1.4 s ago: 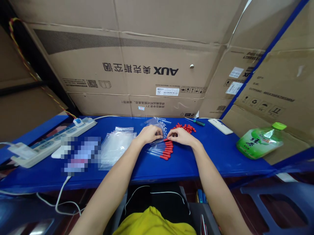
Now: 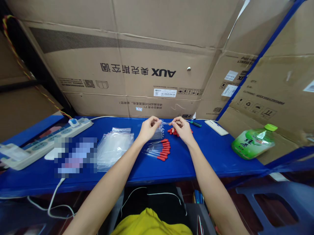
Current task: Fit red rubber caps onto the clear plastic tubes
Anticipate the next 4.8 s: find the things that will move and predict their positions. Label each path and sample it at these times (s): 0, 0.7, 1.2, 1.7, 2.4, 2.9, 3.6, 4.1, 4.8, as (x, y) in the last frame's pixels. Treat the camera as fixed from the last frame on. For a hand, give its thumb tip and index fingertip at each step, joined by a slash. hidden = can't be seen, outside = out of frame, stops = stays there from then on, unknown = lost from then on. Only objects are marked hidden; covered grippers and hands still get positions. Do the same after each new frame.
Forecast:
clear plastic tube: (162, 123) (158, 121) (153, 123) (154, 122) (157, 121) stops
red rubber cap: hidden hidden (184, 128) (175, 121) (164, 125) stops
left hand: (162, 121)/(160, 124) (156, 116)/(156, 119) (149, 118)/(149, 119) (152, 117)/(150, 118) (156, 117)/(153, 119) (158, 116)/(154, 118) (159, 117)/(156, 119) (156, 115)/(153, 118) (159, 116)/(155, 118)
right hand: (171, 122)/(173, 124) (174, 122)/(175, 125) (184, 128)/(184, 128) (176, 123)/(177, 121) (162, 126)/(165, 128) (163, 126)/(166, 127) (168, 123)/(168, 125) (164, 124)/(166, 124) (164, 124)/(166, 126)

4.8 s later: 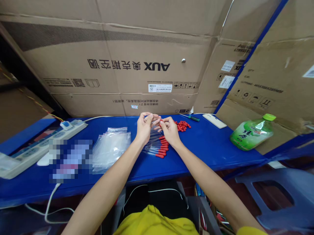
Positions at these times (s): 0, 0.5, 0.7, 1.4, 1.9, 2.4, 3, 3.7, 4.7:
red rubber cap: (161, 121) (162, 124) (161, 124) (164, 125) (166, 124) (168, 127) (164, 127) (160, 122) (161, 122)
right hand: (160, 121)/(162, 122) (162, 120)/(162, 123) (161, 121)/(162, 123) (165, 118)/(165, 120) (163, 127)/(167, 120) (160, 127)/(169, 119) (157, 127)/(166, 127) (159, 122)/(161, 123) (161, 121)/(163, 123)

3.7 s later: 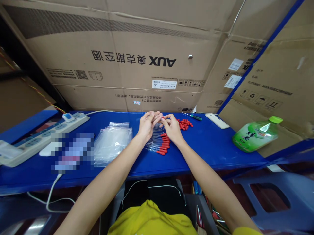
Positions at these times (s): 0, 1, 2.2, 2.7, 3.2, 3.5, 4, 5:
clear plastic tube: (156, 117) (156, 117) (148, 119) (144, 121) stops
red rubber cap: (162, 119) (164, 119) (157, 122) (153, 124) stops
left hand: (155, 111)/(153, 113) (158, 110)/(155, 112) (142, 107)/(142, 114) (133, 107)/(135, 119) (131, 103)/(135, 119) (136, 105)/(136, 118) (132, 103)/(133, 118) (135, 104)/(135, 118)
right hand: (162, 119)/(164, 120) (164, 118)/(166, 121) (157, 123)/(157, 123) (152, 126)/(156, 126) (151, 128)/(154, 127) (151, 128)/(154, 127) (152, 126)/(153, 124) (152, 125)/(154, 126)

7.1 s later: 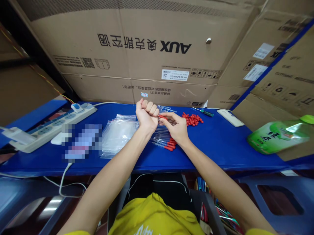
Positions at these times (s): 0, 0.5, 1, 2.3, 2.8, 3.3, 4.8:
right hand: (160, 121)/(161, 115) (162, 119)/(161, 121) (162, 120)/(160, 119) (161, 121)/(159, 123) stops

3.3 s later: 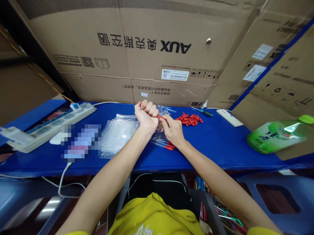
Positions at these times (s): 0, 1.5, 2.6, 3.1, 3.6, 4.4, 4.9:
clear plastic tube: (151, 114) (151, 114) (161, 129) (161, 130) (161, 131) (161, 131) hidden
red rubber cap: (160, 117) (160, 117) (169, 127) (169, 128) (169, 129) (169, 129) hidden
clear plastic tube: hidden hidden hidden hidden hidden (164, 121) (166, 112)
left hand: (142, 100)/(142, 111) (142, 100)/(144, 110) (161, 126)/(164, 126) (163, 128)/(165, 128) (162, 128)/(163, 127) (165, 122)/(164, 124) (162, 97)/(167, 107)
right hand: (160, 120)/(158, 124) (160, 121)/(158, 123) (173, 122)/(170, 123) (171, 125)/(169, 126) (169, 127)/(170, 129) (168, 124)/(167, 123) (169, 116)/(169, 117)

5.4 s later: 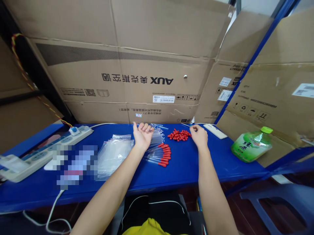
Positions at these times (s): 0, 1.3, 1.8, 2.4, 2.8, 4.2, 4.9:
red rubber cap: (194, 129) (170, 128) (158, 135) (157, 137) stops
left hand: (133, 120)/(141, 130) (138, 119)/(137, 129) (145, 120)/(143, 131) (146, 120)/(144, 131) (147, 120)/(144, 132) (143, 121)/(141, 132) (146, 122)/(143, 132)
right hand: (191, 128)/(190, 129) (169, 132)/(168, 129) (156, 137)/(157, 138) (156, 137)/(157, 140) stops

